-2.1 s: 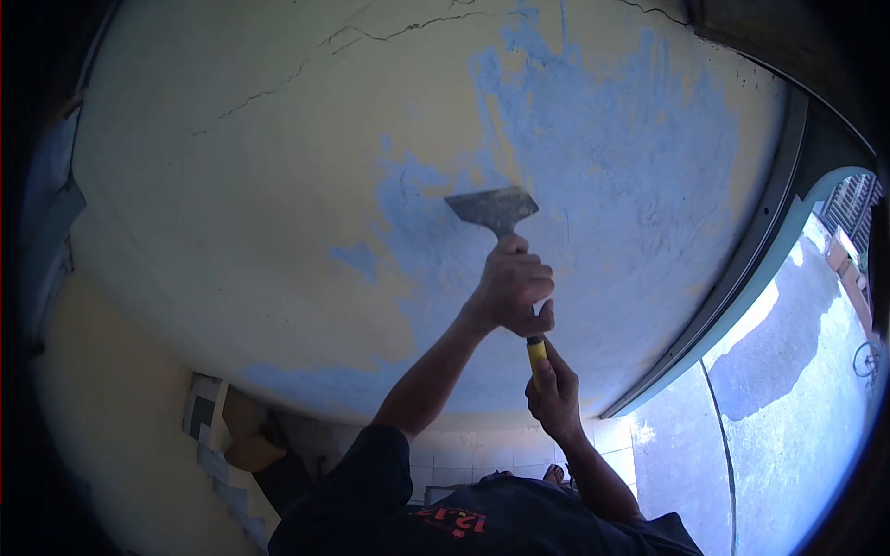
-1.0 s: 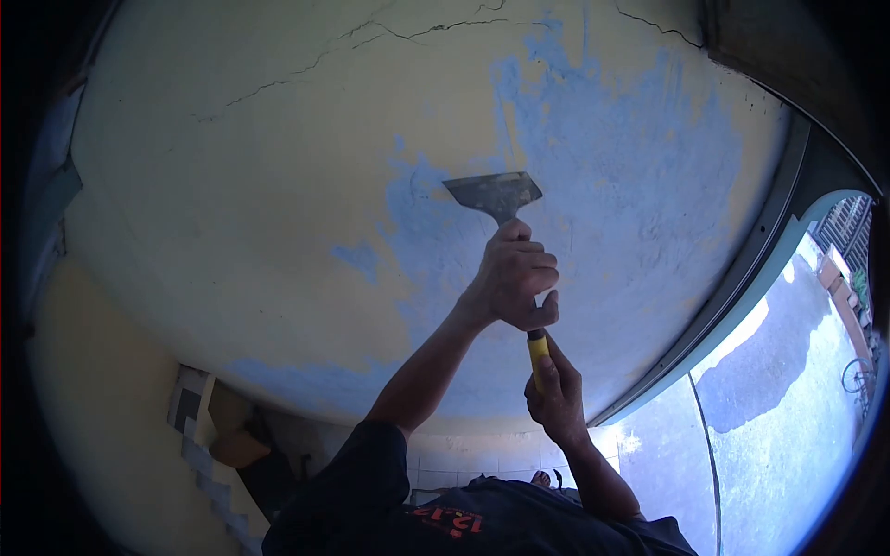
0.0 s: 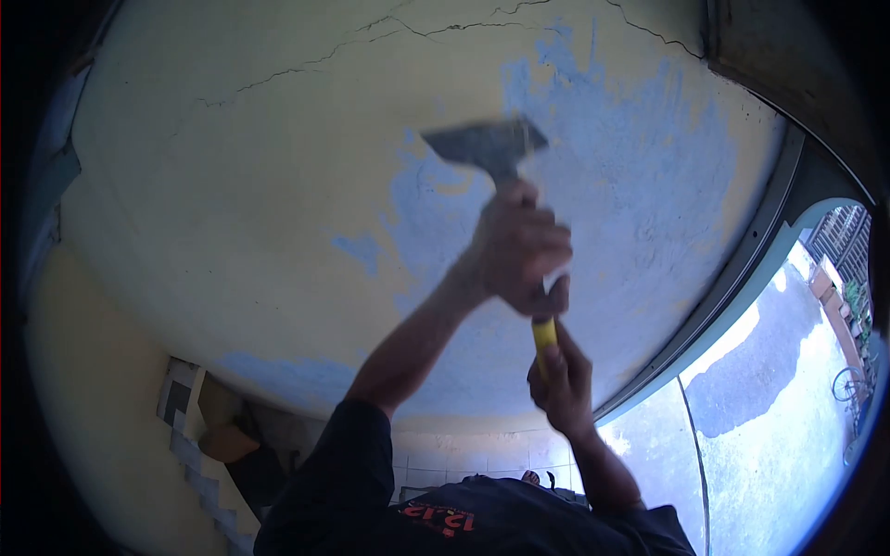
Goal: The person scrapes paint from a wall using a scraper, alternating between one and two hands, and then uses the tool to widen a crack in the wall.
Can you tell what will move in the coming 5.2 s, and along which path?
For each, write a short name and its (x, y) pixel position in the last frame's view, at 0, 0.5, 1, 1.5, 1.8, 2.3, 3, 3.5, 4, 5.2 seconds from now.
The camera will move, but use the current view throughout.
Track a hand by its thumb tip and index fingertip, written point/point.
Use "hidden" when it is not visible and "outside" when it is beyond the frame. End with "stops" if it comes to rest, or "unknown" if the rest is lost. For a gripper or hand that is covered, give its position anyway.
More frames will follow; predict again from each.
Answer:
metal paint scraper with yellow handle: (492, 153) (498, 204) (476, 107) (508, 220) (502, 197) (511, 226) (517, 226) (493, 151) (503, 220) (506, 204)
left hand: (560, 277)/(539, 269) (543, 296)/(528, 288) (540, 219)/(522, 212) (549, 310)/(536, 302) (546, 291)/(531, 283) (557, 321)/(541, 315) (552, 312)/(540, 305) (549, 261)/(530, 253) (542, 311)/(532, 301) (569, 281)/(557, 280)
right hand: (556, 345)/(541, 311) (539, 350)/(533, 328) (544, 287)/(531, 261) (548, 360)/(541, 340) (544, 345)/(536, 324) (551, 371)/(543, 345) (546, 360)/(540, 341) (552, 319)/(540, 293) (540, 360)/(537, 337) (593, 335)/(588, 316)

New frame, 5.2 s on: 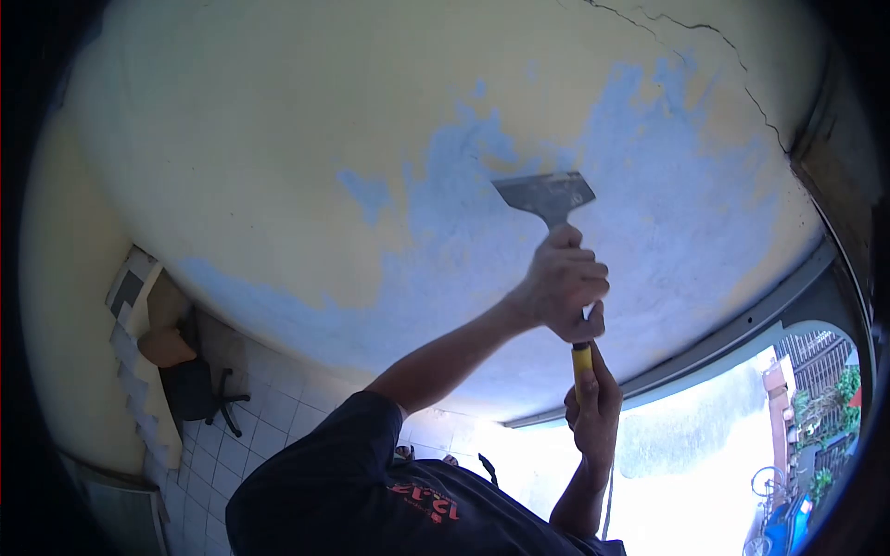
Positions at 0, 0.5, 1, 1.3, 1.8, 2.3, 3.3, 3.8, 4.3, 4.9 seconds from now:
metal paint scraper with yellow handle: (549, 202) (555, 219) (556, 220) (551, 216) (552, 210) (547, 205) (512, 254) (511, 222) (511, 203) (485, 293)
left hand: (588, 307)/(577, 302) (597, 321)/(588, 315) (607, 320)/(595, 315) (606, 311)/(594, 306) (611, 308)/(599, 304) (606, 311)/(593, 303) (532, 354)/(520, 346) (525, 327)/(512, 315) (521, 319)/(509, 303) (501, 382)/(489, 376)
right hand: (590, 368)/(586, 344) (601, 377)/(598, 352) (621, 382)/(617, 353) (620, 375)/(616, 344) (625, 373)/(619, 343) (616, 372)/(611, 343) (512, 400)/(514, 377) (505, 376)/(506, 351) (499, 377)/(499, 349) (479, 422)/(476, 403)

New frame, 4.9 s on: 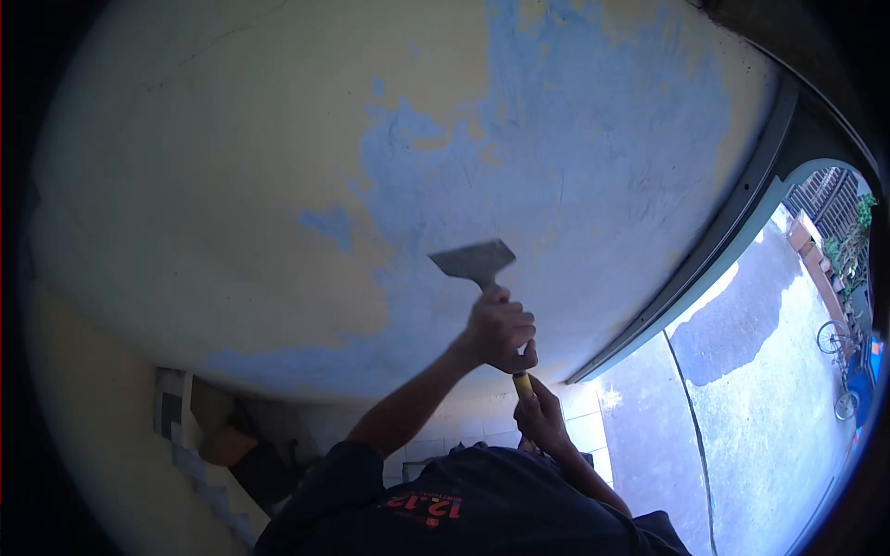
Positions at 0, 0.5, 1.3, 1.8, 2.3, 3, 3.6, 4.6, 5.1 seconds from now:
metal paint scraper with yellow handle: (478, 267) (503, 280) (502, 266) (502, 268) (502, 269) (501, 267) (494, 263) (494, 263) (483, 237)
left hand: (527, 343)/(514, 342) (549, 339)/(539, 339) (567, 306)/(558, 310) (569, 307)/(559, 310) (566, 308)/(557, 310) (566, 310)/(554, 311) (561, 306)/(549, 308) (556, 310)/(545, 310) (541, 299)/(530, 299)
right hand: (524, 389)/(517, 373) (549, 379)/(548, 363) (586, 346)/(583, 326) (589, 344)/(587, 324) (586, 342)/(583, 323) (585, 346)/(582, 328) (579, 340)/(577, 321) (575, 347)/(572, 329) (555, 344)/(549, 325)

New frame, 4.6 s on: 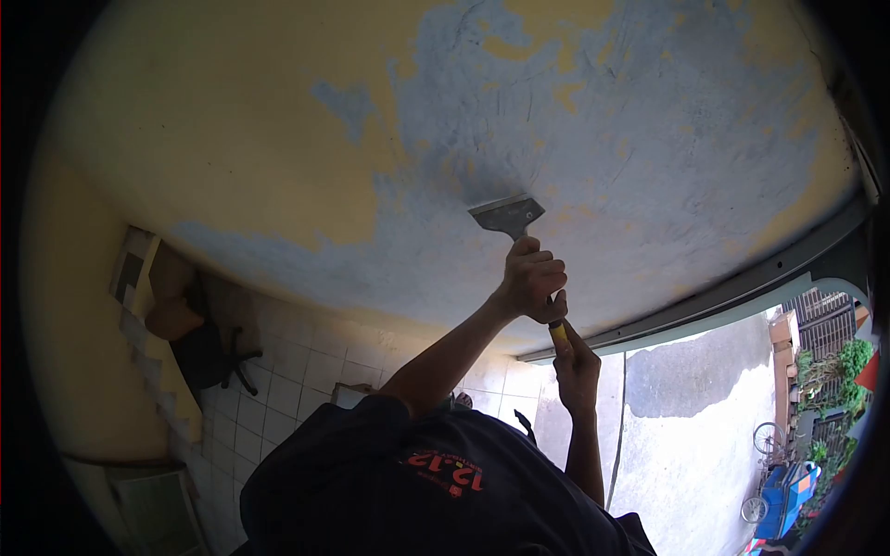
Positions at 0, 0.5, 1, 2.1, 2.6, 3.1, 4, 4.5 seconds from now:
metal paint scraper with yellow handle: (510, 218) (513, 186) (520, 173) (521, 171) (521, 125) (528, 144) (531, 146) (535, 131)
left hand: (559, 296)/(547, 291) (550, 278)/(539, 273) (544, 282)/(533, 271) (544, 278)/(531, 267) (556, 251)/(538, 241) (547, 268)/(534, 257) (557, 268)/(541, 255) (564, 258)/(546, 246)
right hand: (561, 342)/(564, 321) (544, 331)/(543, 308) (530, 328)/(527, 306) (523, 329)/(519, 310) (529, 320)/(529, 293) (525, 342)/(519, 304) (534, 340)/(537, 305) (542, 331)/(540, 296)

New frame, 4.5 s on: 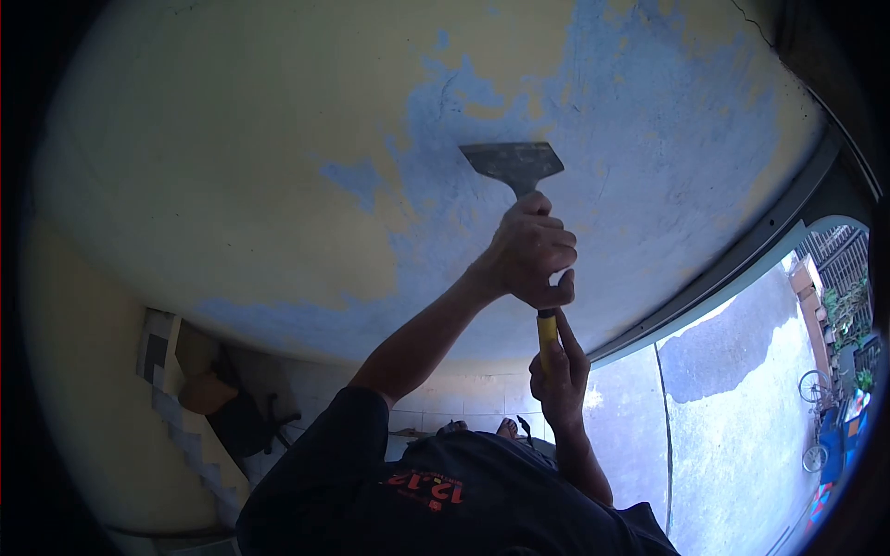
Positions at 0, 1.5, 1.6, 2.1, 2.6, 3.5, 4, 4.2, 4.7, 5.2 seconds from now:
metal paint scraper with yellow handle: (517, 170) (511, 163) (511, 166) (514, 157) (526, 167) (524, 155) (537, 194) (527, 189) stops
left hand: (565, 274)/(547, 267) (567, 268)/(556, 263) (566, 269)/(555, 265) (566, 269)/(554, 263) (583, 268)/(570, 263) (583, 256)/(569, 250) (588, 286)/(576, 282) (586, 276)/(574, 274) (592, 274)/(578, 271) (594, 272)/(580, 271)
right hand: (559, 340)/(553, 310) (574, 341)/(567, 309) (573, 343)/(568, 310) (569, 343)/(563, 308) (585, 335)/(580, 306) (591, 324)/(584, 295) (589, 347)/(586, 322) (597, 340)/(594, 314) (605, 339)/(601, 313) (605, 335)/(602, 313)

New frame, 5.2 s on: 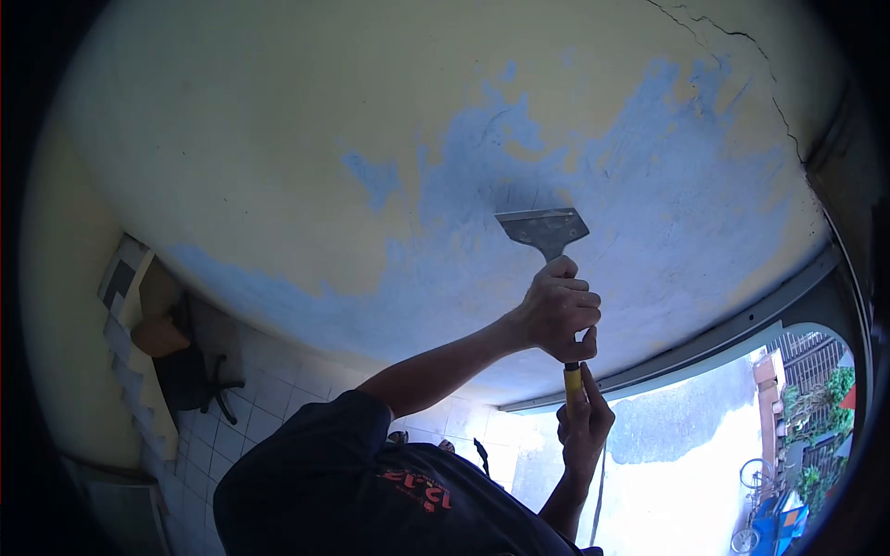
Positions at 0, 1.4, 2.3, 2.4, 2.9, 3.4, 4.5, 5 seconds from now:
metal paint scraper with yellow handle: (548, 235) (532, 210) (515, 180) (517, 158) (545, 66) (555, 171) (570, 183) (616, 135)
left hand: (584, 330)/(572, 327) (554, 320)/(544, 309) (535, 303)/(507, 282) (518, 286)/(510, 267) (551, 220)/(539, 195) (543, 315)/(534, 293) (571, 319)/(565, 297) (616, 275)/(607, 253)
right hand: (580, 389)/(579, 368) (546, 383)/(549, 351) (500, 362)/(465, 345) (502, 353)/(466, 331) (530, 301)/(483, 276) (509, 380)/(487, 342) (541, 371)/(517, 346) (588, 337)/(555, 311)

